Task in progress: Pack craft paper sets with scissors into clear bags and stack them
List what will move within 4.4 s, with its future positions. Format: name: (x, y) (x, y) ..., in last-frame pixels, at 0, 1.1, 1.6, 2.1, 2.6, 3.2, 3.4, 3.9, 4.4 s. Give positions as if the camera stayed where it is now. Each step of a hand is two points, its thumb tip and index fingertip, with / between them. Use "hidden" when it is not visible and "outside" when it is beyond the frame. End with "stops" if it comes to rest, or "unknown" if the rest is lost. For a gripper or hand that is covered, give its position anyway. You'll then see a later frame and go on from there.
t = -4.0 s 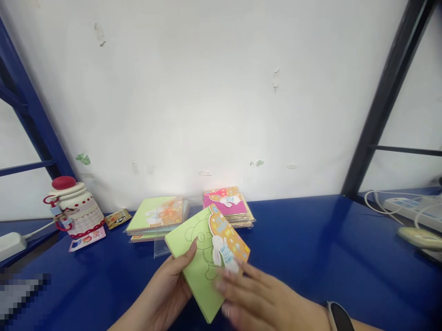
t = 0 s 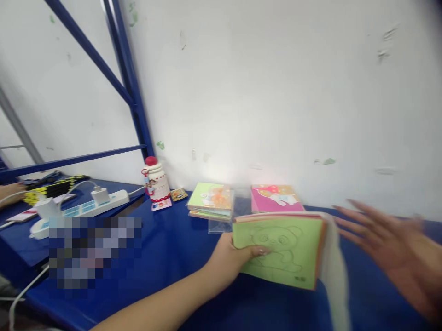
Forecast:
green and orange craft paper set: (280, 248) (280, 253) (284, 255) (270, 242) (354, 216) (327, 233) (326, 235) (330, 233) (338, 229)
clear plastic bag: (229, 211) (229, 211) (229, 211) (229, 211) (229, 211) (247, 208) (246, 208) (238, 182) (242, 204)
left hand: (271, 253)/(270, 236) (285, 265)/(275, 245) (298, 290)/(288, 244) (281, 237)/(273, 224) (270, 228)/(274, 218) (238, 217)/(230, 187) (243, 227)/(245, 199) (220, 192)/(219, 178) (229, 199)/(228, 188)
right hand: (396, 223)/(344, 204) (312, 257)/(322, 209) (307, 264)/(316, 214) (291, 287)/(311, 231) (357, 229)/(351, 218) (344, 231)/(325, 222) (341, 232)/(324, 223) (344, 230)/(327, 222) (347, 229)/(332, 221)

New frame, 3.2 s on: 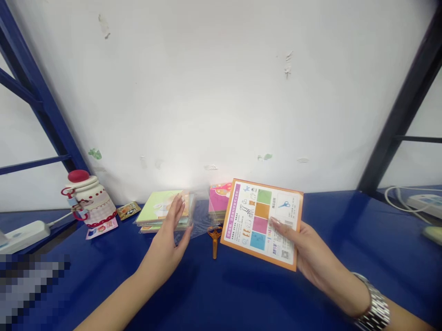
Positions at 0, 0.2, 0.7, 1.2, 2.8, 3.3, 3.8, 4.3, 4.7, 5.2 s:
green and orange craft paper set: (263, 223) (262, 225) (267, 222) (272, 217) (255, 248) (253, 259) (255, 259) (255, 254) (257, 246) (255, 263)
clear plastic bag: (195, 216) (196, 215) (183, 190) (191, 212) (199, 262) (189, 254) (187, 235) (235, 258) (233, 234) (187, 204)
left hand: (190, 226)/(178, 197) (197, 235)/(196, 206) (163, 205)/(165, 189) (177, 210)/(179, 197) (169, 263)/(214, 214) (172, 218)/(211, 219) (174, 208)/(192, 212) (223, 324)/(212, 224) (208, 264)/(214, 224) (178, 212)/(184, 200)
right hand: (272, 219)/(263, 213) (271, 220)/(262, 215) (274, 217)/(266, 212) (276, 216)/(268, 210) (259, 237)/(250, 239) (256, 249)/(244, 248) (256, 247)/(245, 248) (256, 245)/(247, 244) (259, 235)/(251, 236) (258, 248)/(245, 248)

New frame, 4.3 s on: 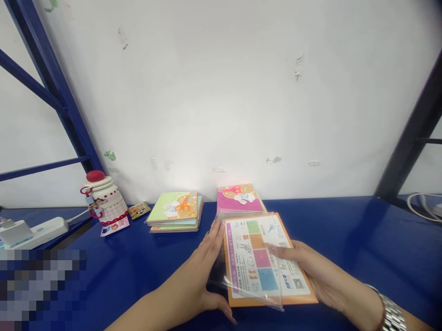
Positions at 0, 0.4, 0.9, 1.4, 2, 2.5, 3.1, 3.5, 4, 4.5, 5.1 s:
green and orange craft paper set: (266, 258) (268, 251) (267, 268) (266, 270) (265, 273) (261, 276) (265, 264) (263, 276) (262, 274) (266, 262) (269, 249)
clear plastic bag: (245, 262) (244, 237) (198, 205) (212, 199) (213, 201) (211, 196) (201, 205) (207, 198) (209, 200) (201, 206) (200, 222)
left hand: (233, 328)/(222, 226) (218, 266)/(224, 226) (189, 213)/(195, 201) (209, 230)/(220, 214) (205, 227)/(212, 208) (204, 227)/(221, 214) (200, 225)/(222, 219) (195, 218)/(206, 204) (203, 223)/(214, 210) (209, 228)/(233, 230) (219, 244)/(238, 235)
right hand: (267, 249)/(258, 248) (270, 239)/(261, 240) (270, 253)/(255, 252) (270, 256)/(255, 256) (270, 263)/(253, 256) (267, 267)/(247, 261) (268, 250)/(255, 248) (270, 265)/(250, 258) (268, 263)/(251, 258) (270, 250)/(256, 244) (273, 237)/(259, 237)

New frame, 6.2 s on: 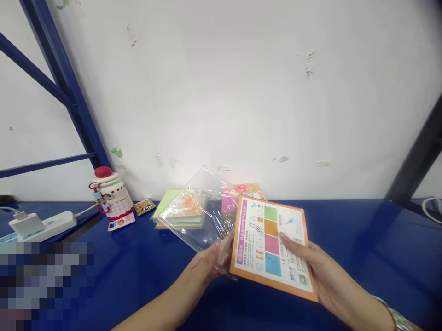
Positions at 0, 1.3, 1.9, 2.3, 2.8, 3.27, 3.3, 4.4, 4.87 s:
green and orange craft paper set: (273, 246) (273, 244) (272, 244) (264, 246) (255, 248) (254, 252) (254, 252) (241, 257) (241, 260)
clear plastic bag: (200, 216) (200, 223) (203, 223) (199, 223) (201, 199) (206, 206) (206, 206) (229, 246) (238, 256)
left hand: (221, 236)/(242, 231) (233, 250)/(250, 251) (222, 240)/(238, 235) (230, 250)/(240, 239) (215, 233)/(226, 219) (223, 242)/(233, 233) (225, 244)/(233, 235) (223, 246)/(226, 227) (226, 251)/(229, 231)
right hand: (278, 236)/(266, 233) (280, 235)/(267, 234) (280, 235)/(266, 229) (277, 238)/(259, 232) (265, 269)/(267, 297) (267, 275)/(265, 293) (267, 275)/(265, 293) (258, 321)/(262, 322) (260, 329)/(257, 312)

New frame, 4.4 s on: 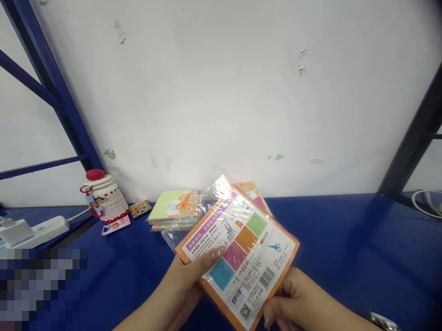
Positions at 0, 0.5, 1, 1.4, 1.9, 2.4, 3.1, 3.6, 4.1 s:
green and orange craft paper set: (238, 257) (239, 260) (236, 257) (184, 207) (182, 209) (182, 211) (184, 212) (250, 288) (251, 297)
clear plastic bag: (227, 246) (235, 256) (239, 257) (187, 210) (185, 211) (186, 213) (187, 214) (250, 285) (251, 293)
small orange scissors: hidden hidden hidden (225, 241) (225, 241) (223, 251) (243, 262) (241, 240) (239, 211)
left hand: (220, 247)/(223, 227) (224, 251)/(226, 231) (234, 260)/(237, 240) (182, 212)/(181, 199) (180, 211)/(180, 200) (181, 213)/(180, 201) (187, 216)/(183, 202) (222, 287)/(235, 271) (228, 326)/(274, 316)
right hand: (256, 321)/(260, 322) (259, 329)/(256, 312) (251, 312)/(251, 304) (256, 261)/(279, 259) (226, 233)/(229, 227) (223, 239)/(227, 233) (228, 243)/(231, 240) (242, 212)/(238, 220) (230, 187)/(239, 206)

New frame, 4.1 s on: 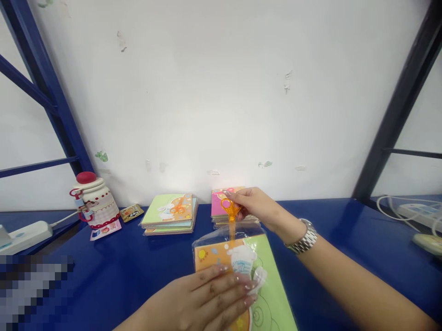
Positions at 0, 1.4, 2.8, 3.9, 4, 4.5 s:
green and orange craft paper set: (242, 290) (252, 288) (203, 238) (231, 210) (236, 218) (230, 255)
clear plastic bag: (242, 286) (251, 281) (199, 241) (228, 211) (235, 218) (232, 252)
small orange scissors: (231, 213) (218, 244) hidden (212, 217) (216, 221) (211, 254)
left hand: (221, 318)/(260, 302) outside/(223, 323) (172, 231)/(189, 214) (203, 233)/(201, 218) (212, 249)/(198, 213) (228, 266)/(216, 241)
right hand: (224, 192)/(232, 209) (231, 180)/(217, 193) (246, 168)/(223, 176) (249, 205)/(245, 203) (250, 209)/(245, 204) (243, 247)/(234, 242)

